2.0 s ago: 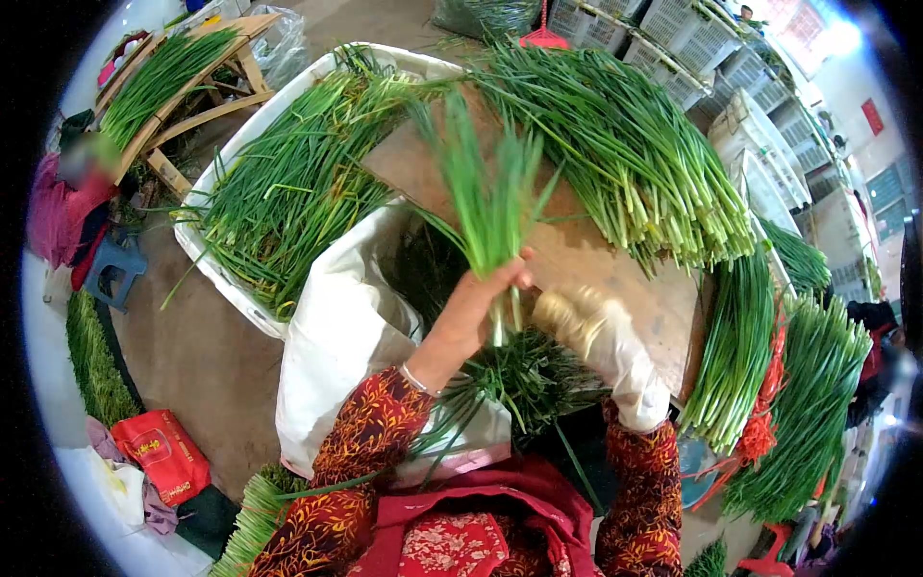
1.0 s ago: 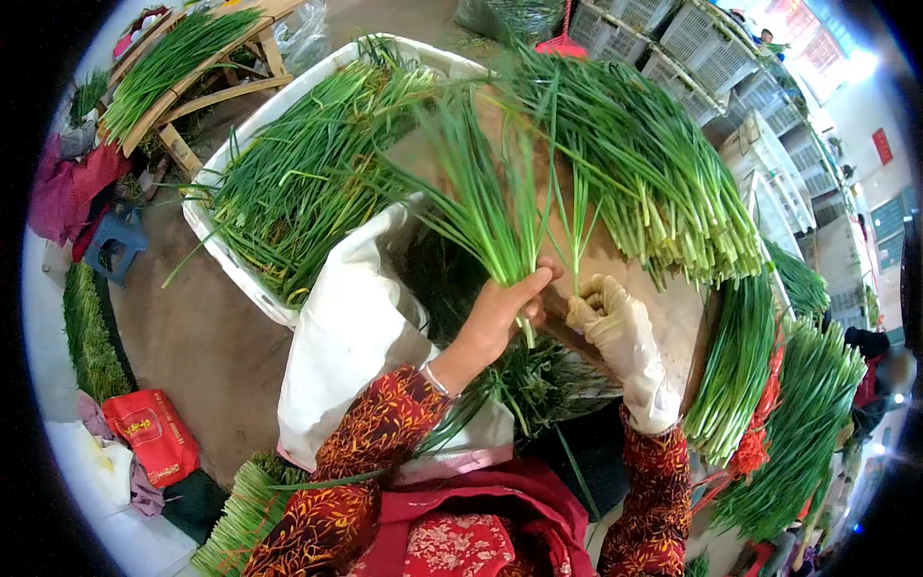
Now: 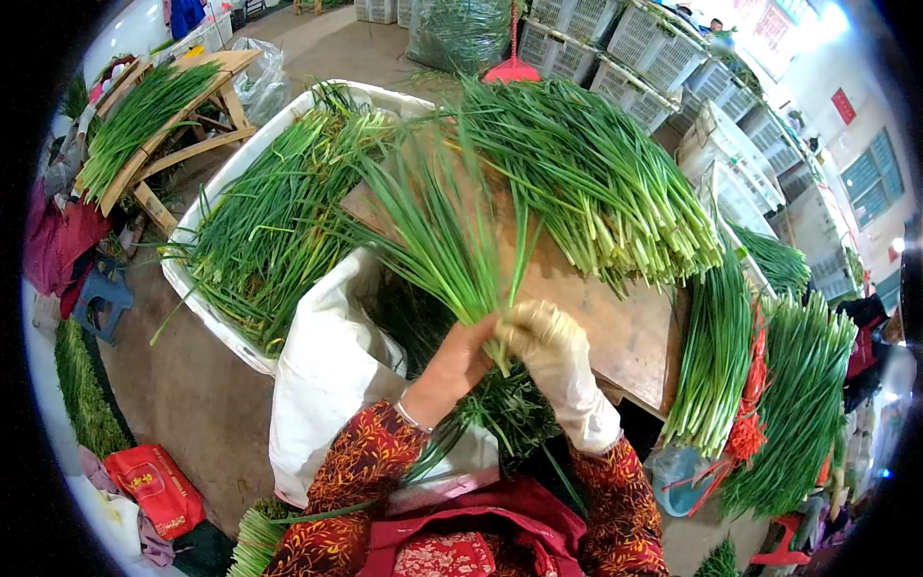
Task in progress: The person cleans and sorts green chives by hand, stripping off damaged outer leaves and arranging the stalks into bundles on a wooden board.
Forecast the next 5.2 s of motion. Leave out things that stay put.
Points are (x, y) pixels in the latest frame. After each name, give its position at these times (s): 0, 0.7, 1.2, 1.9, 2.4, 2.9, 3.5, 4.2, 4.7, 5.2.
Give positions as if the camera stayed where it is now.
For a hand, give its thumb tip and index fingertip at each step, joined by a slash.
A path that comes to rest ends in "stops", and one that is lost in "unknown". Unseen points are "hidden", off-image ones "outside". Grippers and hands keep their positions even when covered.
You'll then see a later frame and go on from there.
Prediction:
bunch of green chives: (454, 252) (394, 266) (387, 256) (422, 270) (412, 265) (415, 270) (321, 258) (428, 286) (436, 289) (433, 280)
left hand: (502, 311)/(512, 305) (474, 293)/(487, 286) (477, 296)/(485, 297) (504, 317)/(502, 303) (481, 300)/(493, 297) (481, 303)/(499, 305) (410, 263)/(414, 253) (502, 323)/(503, 316) (509, 338)/(510, 327) (506, 341)/(505, 334)
right hand: (506, 331)/(512, 321) (502, 359)/(526, 352) (590, 239)/(604, 242) (513, 302)/(517, 307) (472, 460)/(471, 450) (511, 326)/(517, 313) (515, 346)/(523, 338) (507, 363)/(517, 358) (525, 329)/(529, 324) (520, 351)/(521, 329)

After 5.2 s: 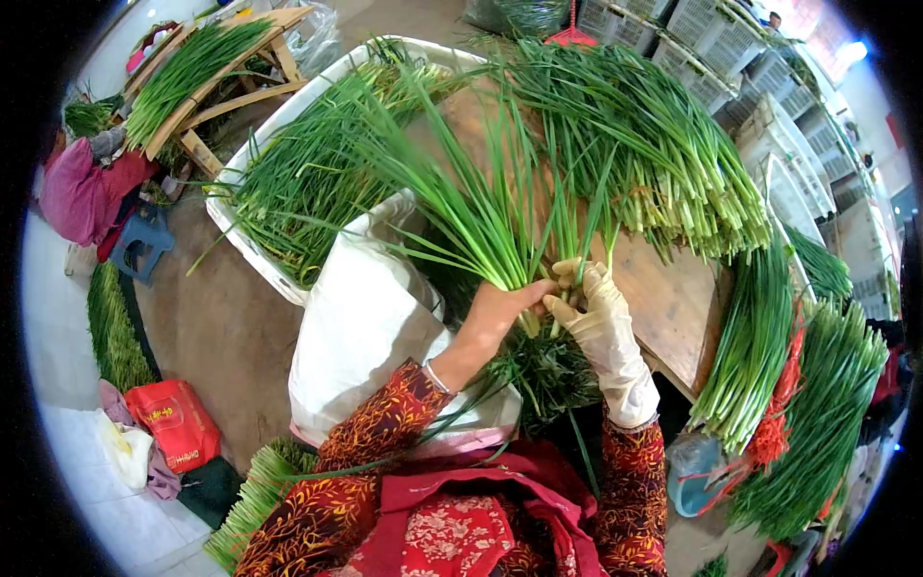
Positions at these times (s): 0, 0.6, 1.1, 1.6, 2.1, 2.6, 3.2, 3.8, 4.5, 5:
bunch of green chives: (476, 216) (487, 208) (403, 160) (469, 227) (448, 231) (457, 232) (464, 239) (363, 218) (481, 228) (482, 229)
left hand: (545, 285)/(544, 280) (556, 275)/(558, 269) (497, 208)/(495, 204) (529, 299)/(528, 289) (501, 315)/(502, 288) (501, 314)/(505, 294) (519, 315)/(514, 301) (413, 280)/(415, 273) (518, 303)/(522, 301) (506, 316)/(517, 318)
right hand: (558, 297)/(561, 274) (553, 327)/(550, 314) (554, 400)/(566, 381) (522, 341)/(523, 346) (536, 320)/(530, 324) (557, 362)/(559, 345) (531, 327)/(529, 330) (578, 326)/(563, 329) (548, 328)/(545, 341) (530, 289)/(528, 279)

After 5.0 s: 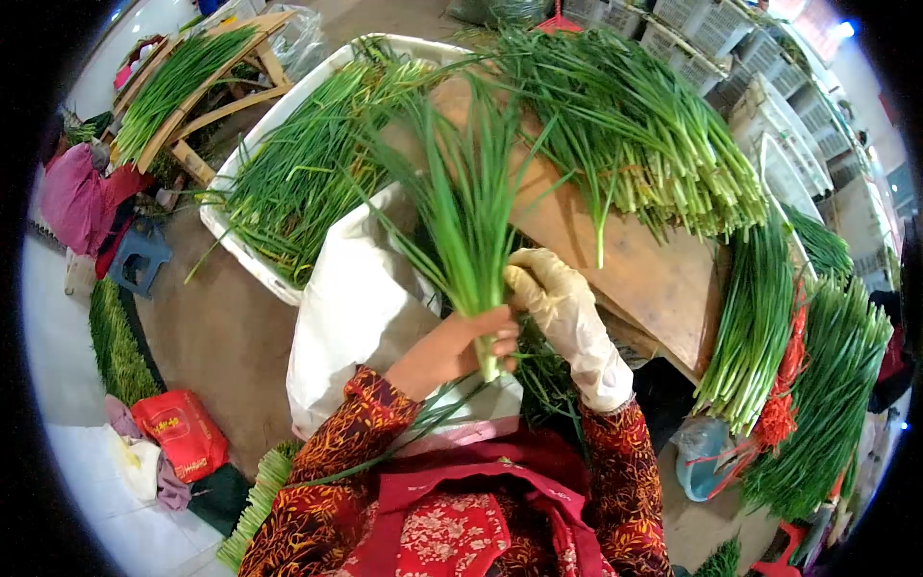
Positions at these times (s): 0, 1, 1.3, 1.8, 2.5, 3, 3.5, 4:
bunch of green chives: (469, 216) (454, 213) (455, 215) (457, 218) (453, 226) (452, 225) (448, 221) (465, 227)
single chive stalk: (598, 213) (533, 219) (541, 216) hidden hidden hidden hidden hidden
left hand: (498, 303)/(509, 305) (514, 277)/(528, 269) (519, 276)/(530, 259) (505, 283)/(519, 270) (502, 282)/(510, 282) (519, 292)/(520, 289) (522, 295)/(517, 294) (511, 274)/(530, 281)
right hand: (520, 275)/(519, 264) (563, 232)/(562, 215) (574, 224)/(577, 212) (543, 278)/(535, 276) (527, 263)/(529, 260) (518, 250)/(525, 245) (519, 246)/(523, 240) (545, 268)/(537, 257)

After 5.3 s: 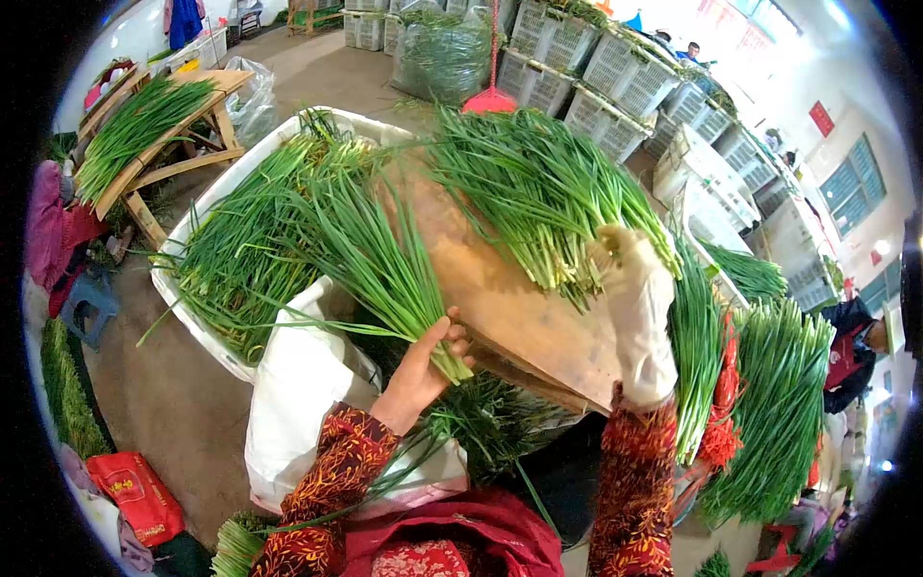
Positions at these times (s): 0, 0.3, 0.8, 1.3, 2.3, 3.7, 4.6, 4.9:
bunch of green chives: (387, 267) (381, 266) (402, 283) (386, 288) (405, 282) (397, 267) (365, 264) (317, 237)
left hand: (444, 320)/(454, 316) (450, 321)/(453, 317) (463, 336)/(470, 336) (452, 343)/(457, 336) (444, 348)/(460, 342) (459, 325)/(464, 316) (420, 300)/(430, 297) (412, 279)/(422, 267)
right hand: (590, 250)/(602, 241) (588, 252)/(600, 259) (476, 360)/(477, 360) (473, 331)/(472, 325) (459, 347)/(460, 336) (474, 355)/(479, 345) (466, 399)/(465, 398) (625, 238)/(625, 231)

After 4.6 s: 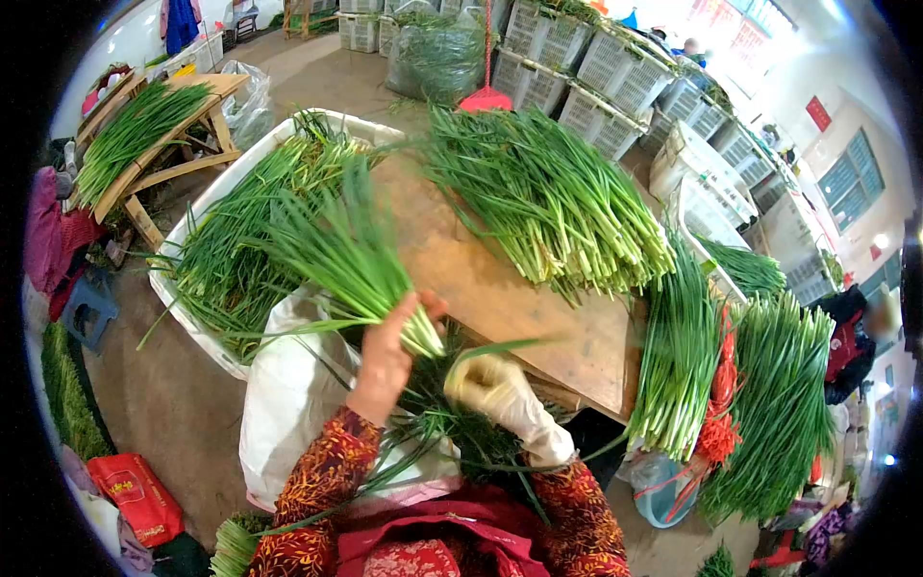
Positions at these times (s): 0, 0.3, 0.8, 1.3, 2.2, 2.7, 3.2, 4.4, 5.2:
bunch of green chives: (353, 260) (306, 234) (428, 218) (414, 244) (388, 246) (391, 247) (395, 259) (378, 270) (380, 275)
left hand: (408, 295)/(418, 292) (398, 273)/(409, 262) (508, 278)/(513, 265) (471, 295)/(479, 289) (464, 294)/(466, 289) (465, 295)/(468, 287) (476, 312)/(472, 297) (433, 340)/(433, 325) (400, 351)/(395, 333)
right hand: (454, 394)/(453, 392) (611, 229)/(612, 222) (551, 296)/(553, 288) (497, 306)/(504, 300) (563, 249)/(585, 262) (551, 252)/(568, 260) (490, 341)/(499, 345) (441, 343)/(435, 327) (408, 386)/(419, 371)

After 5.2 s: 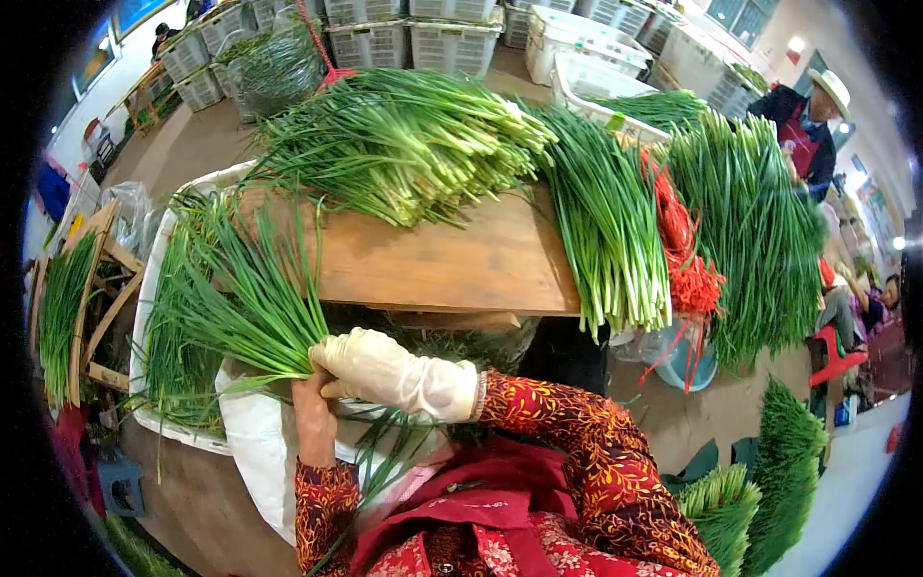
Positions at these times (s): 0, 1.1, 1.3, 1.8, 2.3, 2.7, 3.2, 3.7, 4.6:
bunch of green chives: (263, 303) (251, 405) (269, 398) (263, 390) (683, 198) (698, 209) (651, 212) (646, 224) (636, 201)
left hand: (321, 357)/(315, 343) (327, 387)/(313, 360) (354, 388)/(337, 355) (376, 391)/(362, 380) (720, 343)/(707, 346) (698, 308)/(693, 320) (674, 282)/(676, 296) (667, 282)/(672, 293) (666, 240)/(674, 232)
right hand: (329, 388)/(332, 369) (340, 345)/(312, 336) (364, 329)/(339, 333) (408, 361)/(396, 346) (718, 293)/(644, 278) (741, 218)/(669, 200) (647, 159)/(632, 168) (673, 222)/(685, 195) (627, 263)/(636, 220)

